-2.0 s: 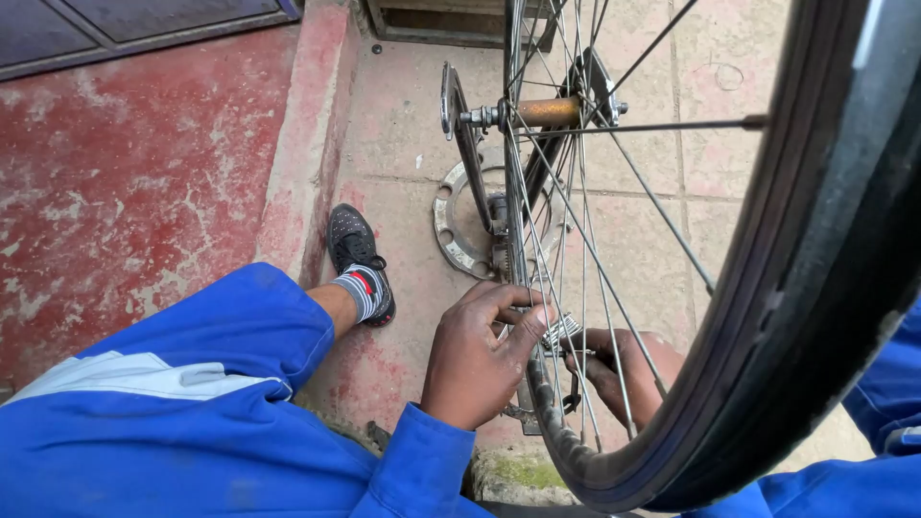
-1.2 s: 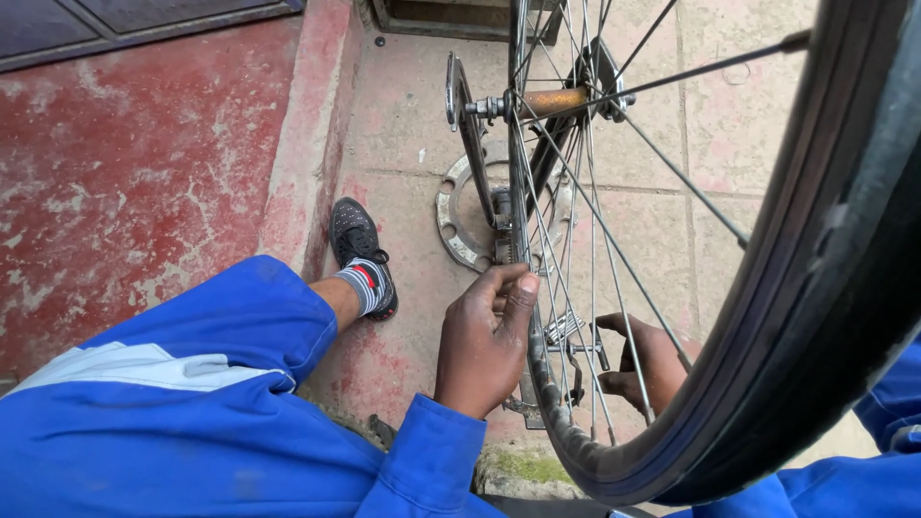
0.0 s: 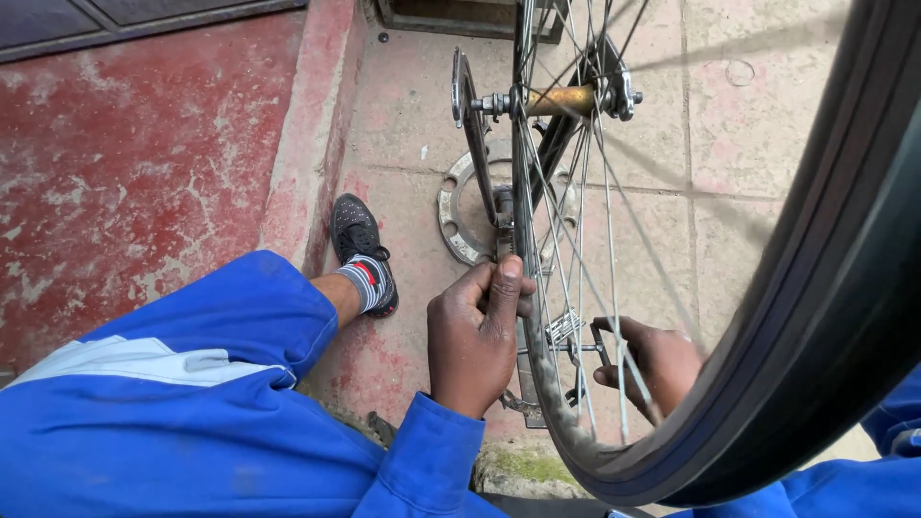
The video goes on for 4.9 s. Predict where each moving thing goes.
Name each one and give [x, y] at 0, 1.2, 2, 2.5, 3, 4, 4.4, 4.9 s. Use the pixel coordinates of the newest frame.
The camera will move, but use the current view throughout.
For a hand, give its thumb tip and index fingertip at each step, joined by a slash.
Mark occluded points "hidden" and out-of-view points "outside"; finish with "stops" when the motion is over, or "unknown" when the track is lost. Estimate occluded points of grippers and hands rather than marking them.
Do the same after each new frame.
spoked bicycle wheel: [561, 101] [562, 97] [564, 115] [562, 194] [574, 217] [572, 152] [562, 113] [555, 106]
round silver spoke wrench: hidden [655, 209] hidden hidden hidden [646, 325] [638, 334] [632, 327]
left hand: [517, 267]/[530, 296] [463, 334]/[472, 327] [503, 283]/[511, 272] [510, 298]/[524, 294] [540, 322]/[544, 311] [511, 305]/[529, 293] [514, 301]/[527, 275] [525, 301]/[547, 293]
right hand: [597, 380]/[600, 330] [587, 366]/[607, 330] [609, 356]/[622, 321] [613, 335]/[618, 307] [644, 323]/[634, 291] [642, 323]/[641, 303] [632, 322]/[632, 304] [629, 320]/[626, 302]

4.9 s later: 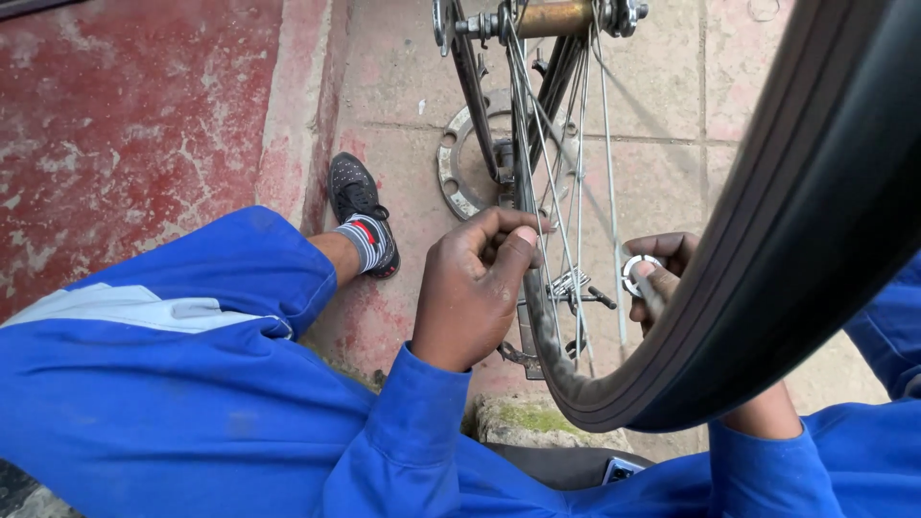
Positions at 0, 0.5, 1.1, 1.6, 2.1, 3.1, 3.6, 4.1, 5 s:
round silver spoke wrench: [640, 275] [632, 276] [623, 272] [615, 279] [606, 278] hidden hidden hidden hidden
left hand: [525, 243]/[549, 235] [543, 227]/[536, 229] [559, 232]/[558, 225] [544, 226]/[551, 224] [543, 231]/[550, 219] [547, 232]/[550, 221] [551, 233]/[549, 221] [559, 232]/[552, 221] [564, 236]/[557, 228]
right hand: [638, 266]/[634, 249] [635, 268]/[624, 255] [627, 259]/[618, 250] [623, 268]/[621, 257] [627, 276]/[623, 246] [617, 259]/[593, 273] [590, 274]/[575, 277] [569, 278]/[561, 272] [574, 275]/[562, 272]

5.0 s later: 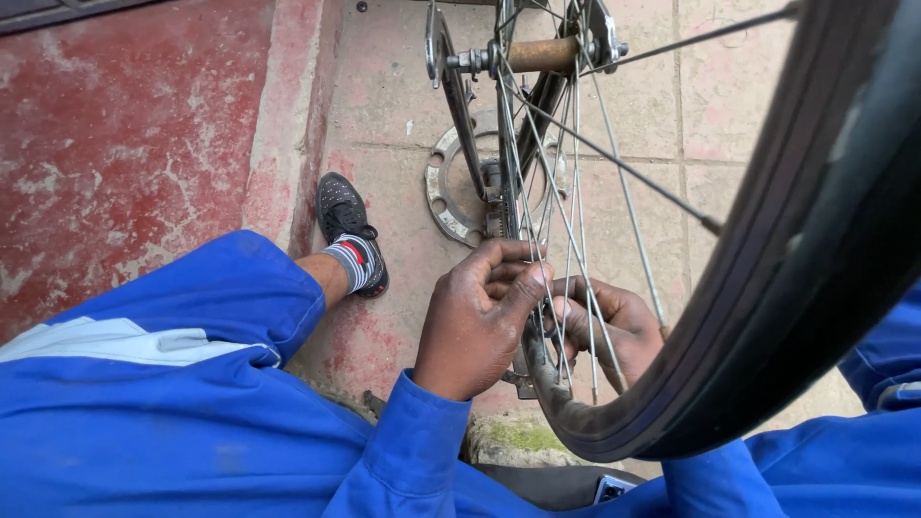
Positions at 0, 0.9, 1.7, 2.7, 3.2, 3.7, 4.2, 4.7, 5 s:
spoked bicycle wheel: [544, 55] [527, 64] [525, 64] [537, 52] [544, 53] stops
round silver spoke wrench: hidden [559, 344] [544, 343] [613, 354] [641, 284] [632, 278] [629, 280] stops
left hand: [544, 268]/[539, 256] [541, 285]/[536, 259] [542, 290]/[538, 262] [536, 270]/[521, 247] [515, 266]/[549, 293] [490, 250]/[505, 282] [493, 251]/[508, 274] [498, 254]/[511, 272] [489, 245]/[493, 239]
right hand: [558, 300]/[547, 295] [564, 333]/[557, 315] [547, 333]/[556, 326] [610, 353]/[627, 338] [645, 276]/[647, 258] [637, 287]/[638, 260] [637, 285]/[636, 263] stops

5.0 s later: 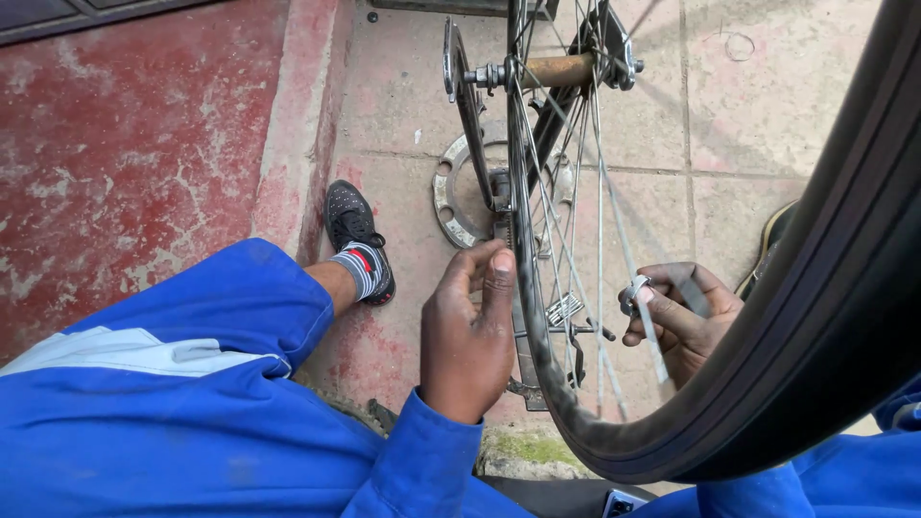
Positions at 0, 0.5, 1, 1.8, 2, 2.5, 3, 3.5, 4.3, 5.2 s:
round silver spoke wrench: [633, 295] [630, 292] [635, 289] [640, 299] [636, 300] [631, 303] [621, 310] [620, 310] hidden hidden
left hand: [502, 256]/[504, 249] [503, 296]/[543, 283] [501, 269]/[523, 273] [503, 265]/[522, 272] [505, 265]/[520, 271] [504, 263]/[517, 267] [506, 262]/[512, 270] [539, 288]/[560, 280] [512, 279]/[539, 297] [507, 267]/[525, 282]
right hand: [642, 292]/[648, 275] [645, 290]/[640, 273] [645, 284]/[642, 269] [644, 287]/[641, 273] [631, 294]/[635, 277] [630, 293]/[630, 279] [620, 298]/[622, 280] [613, 309]/[615, 287] [670, 303]/[641, 272] [611, 311]/[611, 327]

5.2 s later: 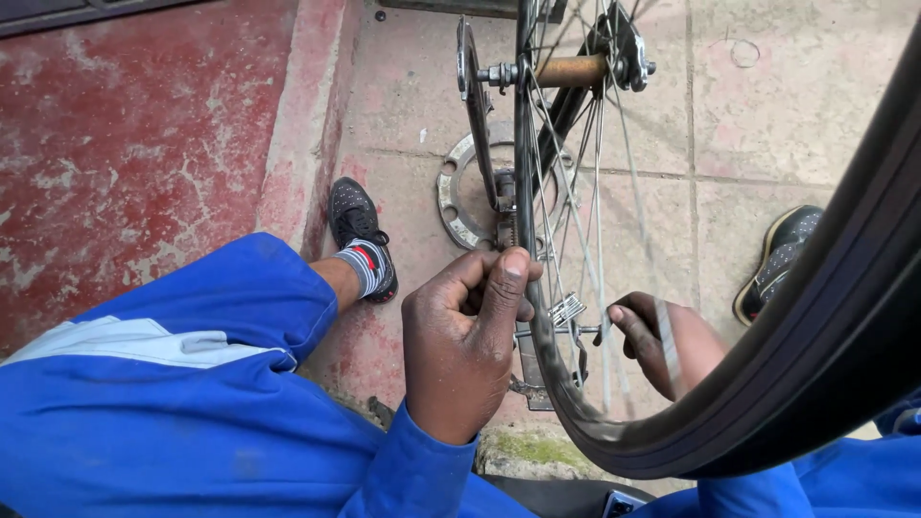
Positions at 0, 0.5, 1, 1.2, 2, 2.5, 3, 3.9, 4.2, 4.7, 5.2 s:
round silver spoke wrench: hidden hidden [645, 296] [666, 285] [664, 284] [654, 286] [654, 286] [652, 287] stops
left hand: [520, 263]/[536, 280] [523, 265]/[538, 276] [520, 262]/[517, 256] [520, 261]/[510, 247] [523, 260]/[519, 247] [519, 259]/[530, 258] [537, 264]/[551, 270] [506, 256]/[535, 272] [508, 254]/[532, 271] [514, 257]/[535, 260] [503, 259]/[533, 260]
right hand: [617, 312]/[617, 328] [626, 294]/[627, 303] [644, 292]/[647, 268] [670, 282]/[682, 258] [661, 277]/[650, 253] [650, 282]/[641, 255] [654, 281]/[641, 255] [647, 279]/[637, 260] [649, 281]/[637, 258] [645, 278]/[639, 262] [645, 292]/[641, 265]

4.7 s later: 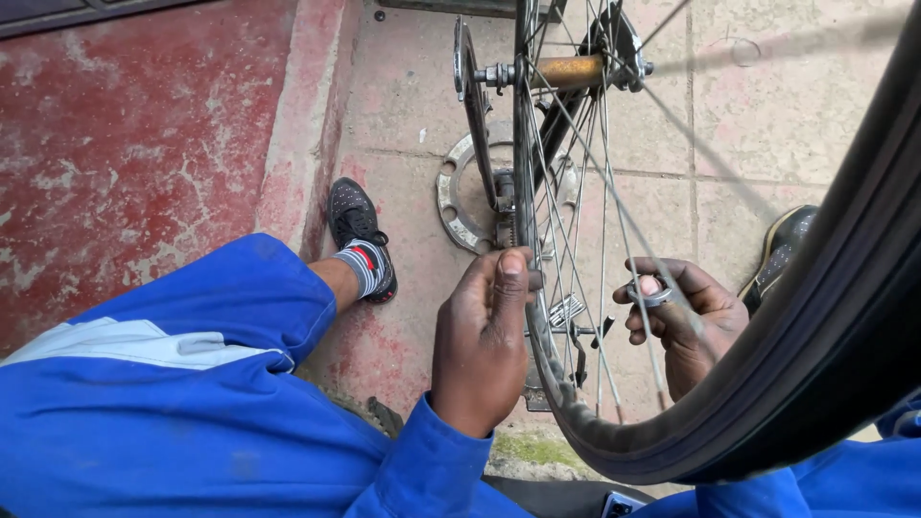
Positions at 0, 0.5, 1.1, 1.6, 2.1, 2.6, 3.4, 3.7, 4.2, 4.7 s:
round silver spoke wrench: [649, 291] [648, 294] [646, 293] [645, 294] [642, 298] [639, 295] [638, 298] [640, 296] [564, 325] [563, 331]
left hand: [512, 258]/[533, 261] [501, 260]/[531, 261] [505, 262]/[528, 266] [503, 257]/[510, 255] [531, 253]/[507, 251] [554, 279]/[556, 281] [547, 300]/[541, 278] [538, 281]/[539, 268] [520, 278]/[541, 269] [523, 281]/[544, 264]
right hand: [644, 279]/[638, 262] [644, 293]/[639, 266] [637, 289]/[634, 266] [638, 282]/[633, 269] [628, 271]/[615, 293] [627, 284]/[616, 303] [621, 286]/[616, 278] [633, 286]/[639, 268] [547, 315]/[557, 301] [550, 326]/[552, 312]

